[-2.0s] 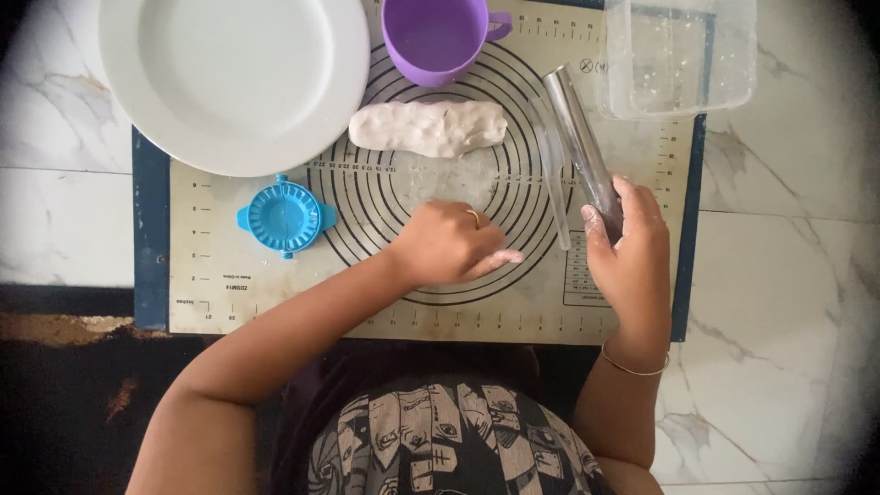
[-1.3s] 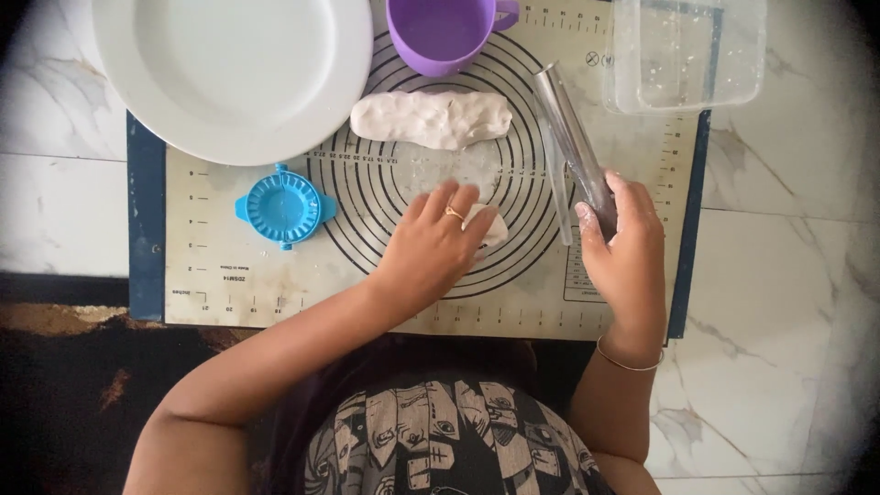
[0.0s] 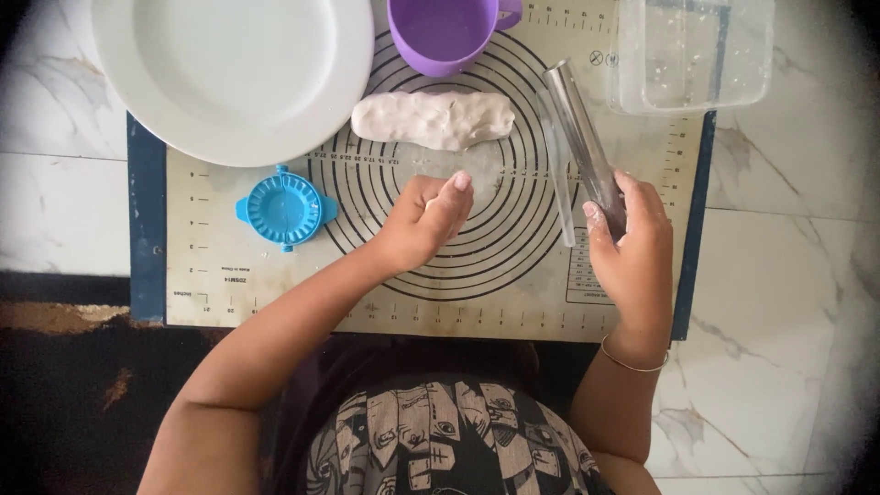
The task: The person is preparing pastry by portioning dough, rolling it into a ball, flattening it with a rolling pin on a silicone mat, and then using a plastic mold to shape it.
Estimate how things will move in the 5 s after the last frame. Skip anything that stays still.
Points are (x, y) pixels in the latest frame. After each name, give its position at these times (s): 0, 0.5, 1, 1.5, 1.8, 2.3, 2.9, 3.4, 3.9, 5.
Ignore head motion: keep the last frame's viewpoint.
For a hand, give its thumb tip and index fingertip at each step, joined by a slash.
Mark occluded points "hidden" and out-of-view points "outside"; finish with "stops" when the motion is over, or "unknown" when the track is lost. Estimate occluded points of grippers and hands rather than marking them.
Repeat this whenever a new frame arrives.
small piece of white dough: (437, 208) (435, 193) (453, 228) (459, 236) (446, 222) (445, 191) (458, 218) (438, 203) hidden hidden
left hand: (461, 173)/(443, 239) (450, 172)/(459, 214) (444, 211)/(485, 174) (492, 239)/(460, 221) (469, 213)/(460, 247) (420, 151)/(480, 152) (463, 182)/(497, 179) (421, 150)/(440, 215) (466, 230)/(493, 190) (493, 227)/(486, 212)

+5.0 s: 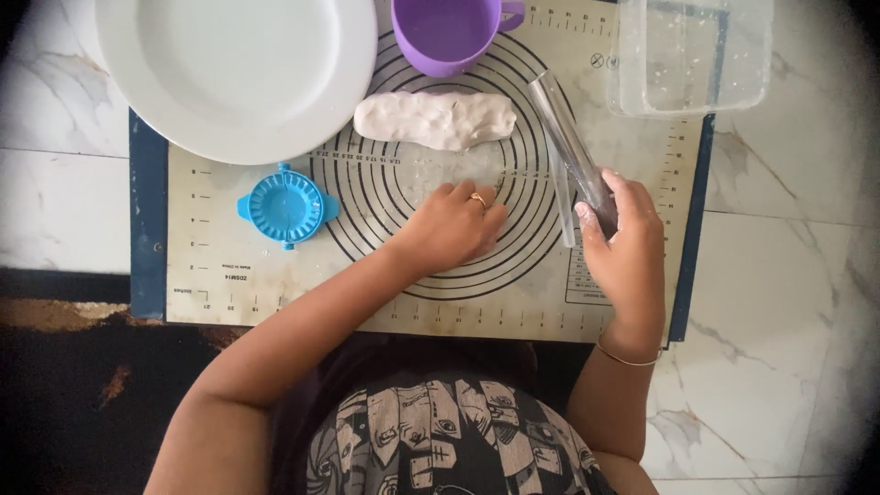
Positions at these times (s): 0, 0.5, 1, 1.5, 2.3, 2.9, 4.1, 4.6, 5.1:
small piece of white dough: hidden (464, 196) hidden hidden (468, 209) (465, 204) (428, 230) (439, 208) (458, 192)
steel rolling pin: (586, 176) (586, 180) (584, 180) (586, 175) (574, 179) (570, 179) (563, 171) stops
left hand: (491, 228)/(484, 213) (488, 202)/(495, 190) (479, 200)/(452, 231) (474, 245)/(487, 187) (488, 215)/(467, 185) (494, 235)/(478, 161) (398, 148)/(432, 222) (420, 141)/(453, 184) (436, 155)/(473, 170)
right hand: (580, 207)/(604, 173) (582, 210)/(605, 176) (578, 209)/(600, 175) (580, 206)/(603, 171) (580, 213)/(593, 177) (576, 215)/(589, 177) (569, 204)/(579, 164) stops

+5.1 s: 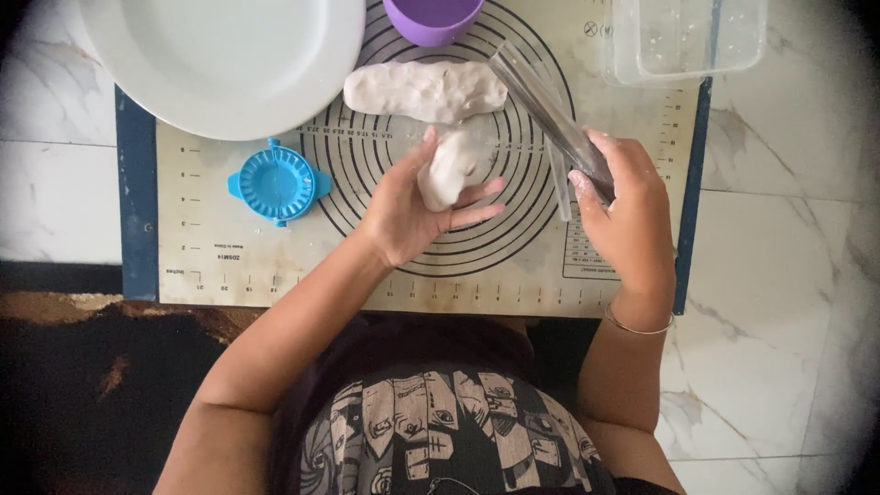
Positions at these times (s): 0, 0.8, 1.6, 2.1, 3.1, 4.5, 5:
small piece of white dough: (455, 166) (424, 196) (462, 176) (432, 185) (422, 201) (430, 184) (425, 200)
left hand: (431, 125)/(471, 144) (409, 111)/(420, 185) (445, 167)/(470, 152) (432, 133)/(457, 152) (409, 126)/(429, 194) (451, 170)/(460, 129) (422, 129)/(429, 183)

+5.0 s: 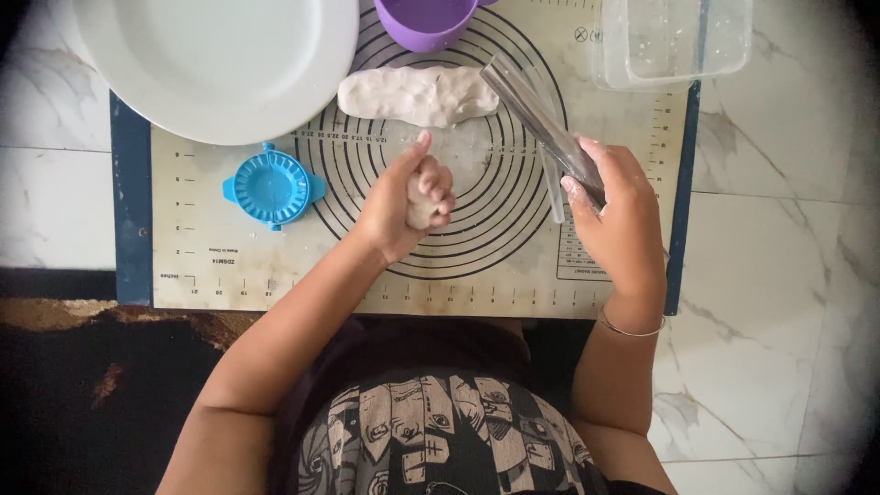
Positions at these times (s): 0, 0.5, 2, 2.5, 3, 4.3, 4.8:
small piece of white dough: (422, 201) hidden hidden (446, 208) stops
steel rolling pin: (564, 147) (561, 148) (505, 203) (487, 225) (487, 213) (481, 215) (481, 188)
left hand: (419, 131)/(426, 184) (423, 132)/(431, 204) (459, 186)/(447, 146) (467, 255)/(453, 170) (473, 252)/(452, 145) (468, 272)/(450, 152) (479, 204)/(443, 100)
right hand: (566, 180)/(580, 139) (564, 180)/(577, 137) (490, 213)/(468, 177) (492, 228)/(502, 186) (488, 218)/(512, 158) (473, 227)/(503, 169) (486, 170)/(508, 121)

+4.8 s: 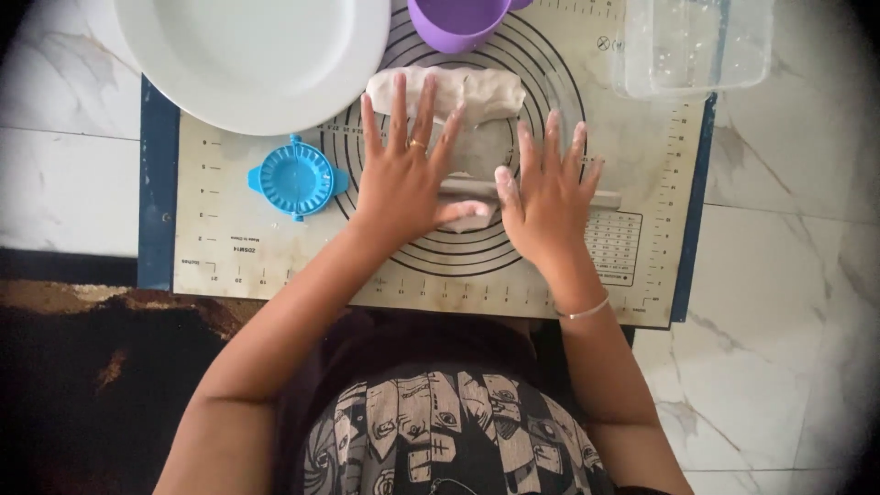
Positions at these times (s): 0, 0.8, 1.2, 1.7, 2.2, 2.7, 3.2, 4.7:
steel rolling pin: (495, 190) (494, 197) (492, 206) (493, 225) (491, 226) (492, 205) (494, 219) (494, 193)
left hand: (493, 205)/(461, 100) (484, 228)/(451, 111) (475, 253)/(458, 133) (474, 281)/(447, 169) (472, 278)/(450, 168) (473, 250)/(449, 134) (467, 272)/(453, 166) (477, 228)/(454, 113)
right hand: (500, 171)/(524, 124) (495, 188)/(527, 131) (495, 212)/(519, 148) (510, 238)/(522, 189) (498, 248)/(524, 189) (495, 204)/(522, 148) (494, 229)/(519, 167) (511, 171)/(546, 109)

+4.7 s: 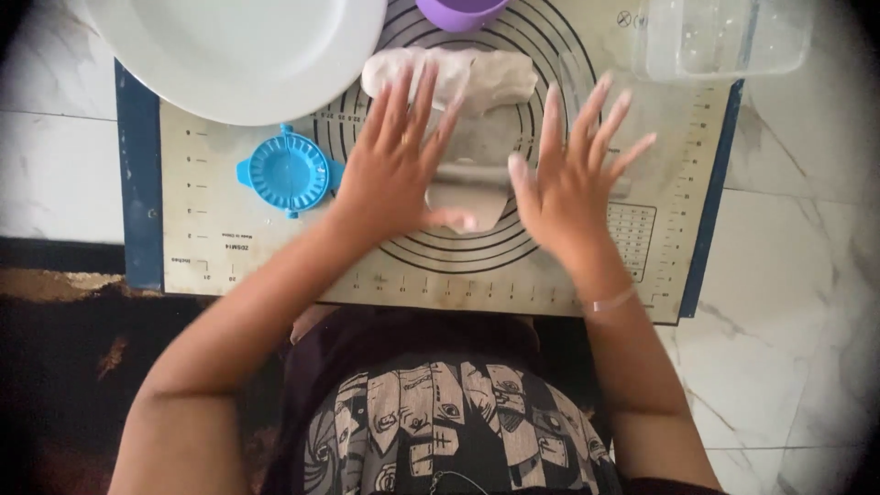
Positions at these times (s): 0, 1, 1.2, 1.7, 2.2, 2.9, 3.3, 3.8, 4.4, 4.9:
steel rolling pin: (498, 176) (499, 186) (494, 215) (495, 183) (489, 232) (567, 184) (642, 180) (631, 154) (639, 161) (639, 161)
translucent plastic knife: (577, 131) (577, 131) (577, 131) (577, 131) (577, 131) (577, 131) (577, 131) (577, 131) (583, 167) (530, 219)
left hand: (480, 213)/(456, 91) (481, 227)/(462, 112) (473, 291)/(457, 178) (474, 227)/(458, 113) (461, 328)/(445, 217) (450, 255)/(443, 203) (468, 248)/(470, 174) (471, 241)/(458, 144) (478, 240)/(477, 149) (478, 256)/(473, 148)
right hand: (516, 153)/(553, 87) (527, 161)/(550, 107) (517, 229)/(538, 175) (518, 163)/(546, 106) (523, 259)/(523, 209) (606, 237)/(628, 211) (639, 243)/(670, 222) (629, 211)/(663, 184) (587, 226)/(599, 202) (551, 262)/(547, 229)

